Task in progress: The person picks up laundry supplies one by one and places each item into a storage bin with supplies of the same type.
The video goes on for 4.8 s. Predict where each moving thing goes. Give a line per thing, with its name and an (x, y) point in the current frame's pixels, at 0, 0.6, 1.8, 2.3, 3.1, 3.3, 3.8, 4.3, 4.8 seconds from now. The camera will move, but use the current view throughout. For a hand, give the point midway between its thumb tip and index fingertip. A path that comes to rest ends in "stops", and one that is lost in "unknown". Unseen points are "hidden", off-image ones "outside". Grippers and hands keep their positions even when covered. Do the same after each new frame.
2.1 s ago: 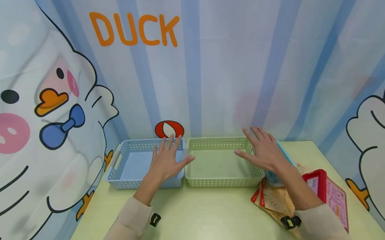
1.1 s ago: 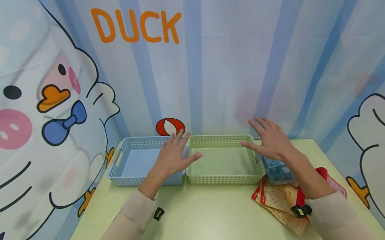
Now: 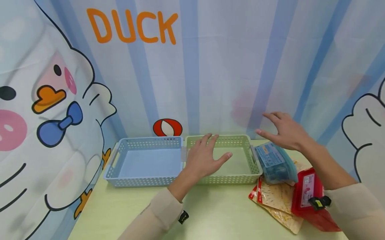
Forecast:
light blue laundry pod box: (276, 164) (276, 164) (276, 164) (277, 163) (276, 161) (276, 160) (280, 152) (268, 141) (255, 132)
left hand: (222, 142) (234, 148) (265, 168) (267, 173) (270, 170) (270, 168) (273, 160) (266, 154) (254, 149)
right hand: (255, 123) (265, 125) (270, 137) (269, 140) (269, 141) (269, 140) (268, 131) (257, 121) (242, 115)

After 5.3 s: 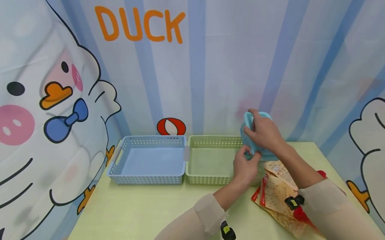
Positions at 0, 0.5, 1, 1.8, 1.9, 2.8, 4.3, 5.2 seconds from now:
light blue laundry pod box: (259, 136) (251, 137) (245, 141) (242, 143) (241, 143) (224, 136) (206, 137) (192, 137)
left hand: (251, 151) (241, 150) (233, 153) (229, 151) (227, 150) (210, 144) (194, 149) (181, 144)
right hand: (242, 118) (254, 118) (251, 125) (245, 128) (244, 128) (231, 122) (213, 123) (201, 121)

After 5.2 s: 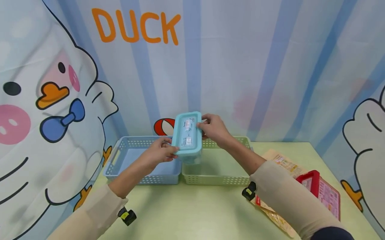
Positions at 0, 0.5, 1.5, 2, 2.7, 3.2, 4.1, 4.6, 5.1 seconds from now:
light blue laundry pod box: (188, 137) (176, 135) (161, 135) (156, 143) (151, 153) (150, 157) stops
left hand: (177, 144) (166, 141) (152, 140) (147, 148) (143, 157) (141, 161) stops
right hand: (197, 121) (188, 122) (173, 126) (169, 132) (164, 140) (163, 144) stops

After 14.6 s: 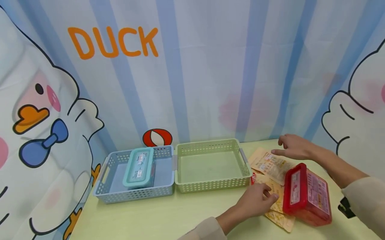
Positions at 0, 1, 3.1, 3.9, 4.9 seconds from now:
red laundry pod box: (308, 195) (308, 195) (295, 182) (279, 170) (267, 159)
left hand: (268, 187) (277, 197) (269, 185) (256, 172) (247, 163)
right hand: (268, 148) (285, 161) (286, 149) (279, 142) (269, 135)

